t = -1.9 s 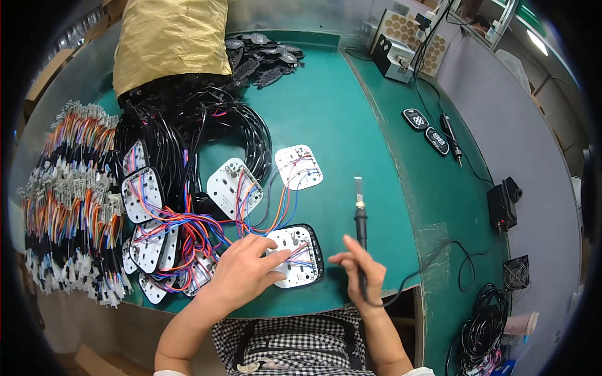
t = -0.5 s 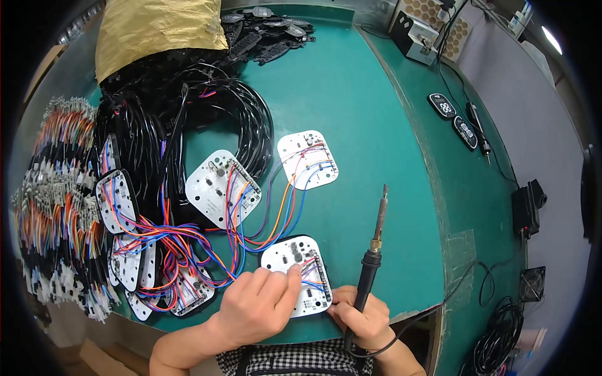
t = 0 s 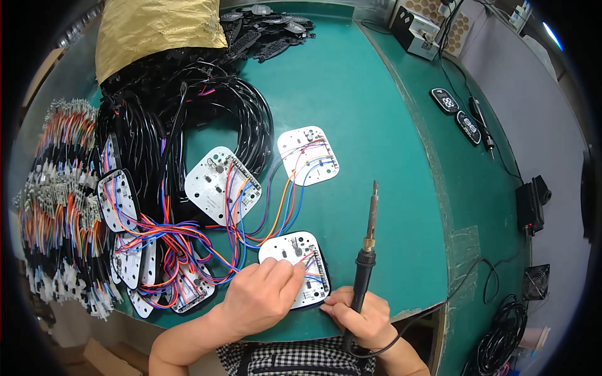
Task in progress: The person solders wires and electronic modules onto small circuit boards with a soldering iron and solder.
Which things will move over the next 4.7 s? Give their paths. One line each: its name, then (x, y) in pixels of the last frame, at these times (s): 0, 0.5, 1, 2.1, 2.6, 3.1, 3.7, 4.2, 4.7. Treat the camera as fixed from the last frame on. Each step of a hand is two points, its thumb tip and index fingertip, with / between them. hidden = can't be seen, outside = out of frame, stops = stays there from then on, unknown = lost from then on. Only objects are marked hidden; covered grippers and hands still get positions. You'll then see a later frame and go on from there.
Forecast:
black-handled soldering iron: (365, 263) (372, 211) (287, 142) (402, 236) (402, 246) (396, 246) stops
left hand: (292, 283)/(296, 267) (297, 289)/(298, 271) (296, 287)/(299, 271) (296, 295)/(297, 258) (304, 294)/(297, 258) stops
right hand: (330, 311)/(334, 308) (339, 266)/(340, 265) (293, 198)/(293, 195) (413, 233)/(420, 222) (402, 242)/(411, 232) (393, 243)/(403, 231) stops

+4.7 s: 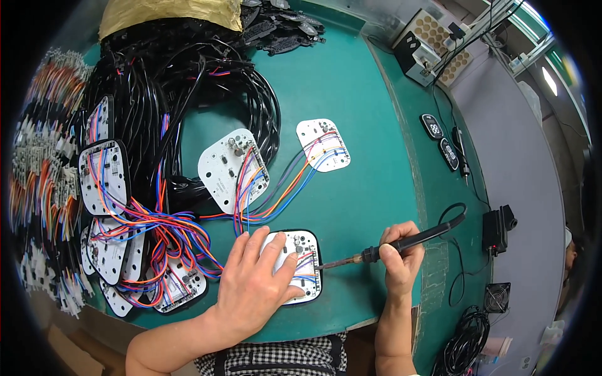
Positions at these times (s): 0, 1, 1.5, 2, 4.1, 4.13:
black-handled soldering iron: (386, 249) (385, 209) (357, 203) (354, 204) (378, 283) (377, 283)
left hand: (294, 294)/(292, 259) (294, 295)/(291, 260) (296, 297)/(294, 259) (294, 297)/(293, 260) (276, 294)/(292, 258) (276, 293)/(291, 258)
right hand: (382, 247)/(390, 238) (387, 203)/(392, 198) (353, 196)/(360, 192) (351, 196)/(358, 192) (383, 276)/(391, 271) (379, 278)/(388, 272)

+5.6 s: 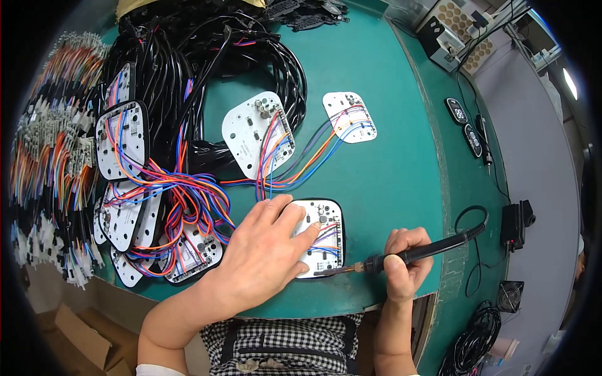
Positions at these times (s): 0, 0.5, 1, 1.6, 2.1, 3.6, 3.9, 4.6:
black-handled soldering iron: (389, 260) (389, 261) (389, 259) (418, 236) (391, 201) (382, 207) (383, 207) (365, 215)
right hand: (385, 258)/(398, 250) (384, 256)/(397, 248) (385, 255)/(397, 246) (426, 227)/(433, 225) (387, 193)/(393, 191) (372, 207)/(381, 200) (371, 208)/(380, 201) (352, 215)/(363, 204)

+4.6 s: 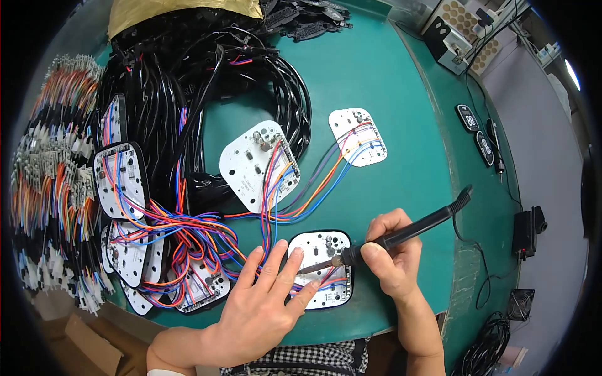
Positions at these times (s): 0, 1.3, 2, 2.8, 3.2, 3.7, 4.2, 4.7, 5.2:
black-handled soldering iron: (374, 247) (370, 247) (480, 173) (491, 138) (402, 217) (427, 242) (382, 279) (382, 286) (379, 285)
wired circuit board in black display casing: (319, 270) (317, 271) (308, 262) (300, 252) (101, 142) (131, 151) stops
white circuit board with wires: (260, 166) (260, 166) (260, 166) (260, 166) (260, 166) (260, 166) (273, 174) (308, 245) (315, 268)
black display casing: (484, 149) (484, 149) (484, 149) (482, 148) (415, 270) (374, 279) (343, 280) (344, 288) (338, 280)
left hand: (293, 313)/(315, 285) (291, 312)/(311, 284) (290, 309)/(305, 276) (267, 280)/(263, 260) (87, 173)/(78, 165) (289, 189)/(254, 130) (262, 176)/(264, 139) (274, 226)/(282, 214) (310, 248)/(321, 243)
right hand: (361, 249)/(372, 236) (355, 249)/(366, 236) (475, 167)/(474, 158) (486, 152)/(487, 148) (413, 246)/(407, 249) (395, 262)/(413, 254) (350, 302)/(367, 300) (347, 312)/(366, 306) (350, 305)/(363, 301)

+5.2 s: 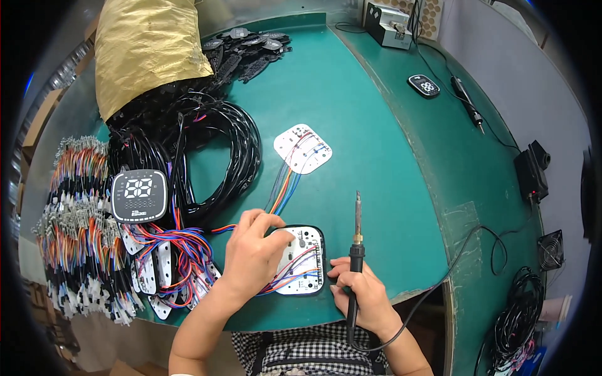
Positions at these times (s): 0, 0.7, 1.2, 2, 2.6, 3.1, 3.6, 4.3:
black-handled soldering iron: (356, 265) (353, 262) (395, 212) (393, 236) (392, 237) (393, 236) (392, 237) (401, 224)
white circuit board with wires: (293, 259) (298, 260) (310, 262) hidden hidden hidden (311, 263) (311, 262)
left hand: (282, 242)/(290, 236) (295, 299)/(304, 255) (316, 291)/(316, 260) unknown
right hand: (334, 289)/(339, 281) (322, 300)/(338, 276) (434, 228)/(405, 206) (390, 226)/(402, 224) (390, 227)/(402, 224) (389, 232)/(398, 226) (387, 232)/(398, 226) (404, 214)/(414, 209)

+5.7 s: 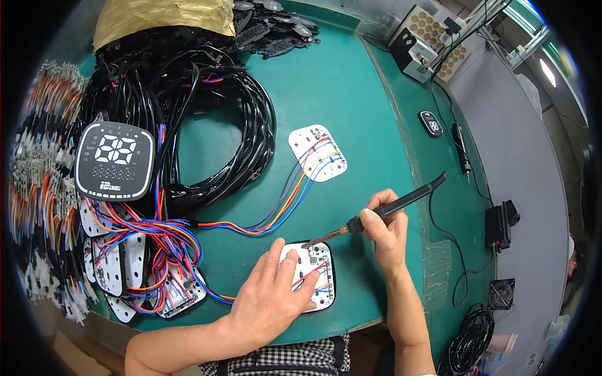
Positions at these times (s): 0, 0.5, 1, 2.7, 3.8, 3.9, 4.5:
black-handled soldering iron: (370, 218) (370, 216) (401, 261) (376, 289) (382, 235) (381, 234) (355, 251)
right hand: (363, 212)/(369, 210) (363, 212)/(370, 209) (404, 249)/(409, 245) (371, 287)/(381, 277) (382, 226)/(387, 229) (379, 224)/(385, 227) (345, 249)/(353, 243)

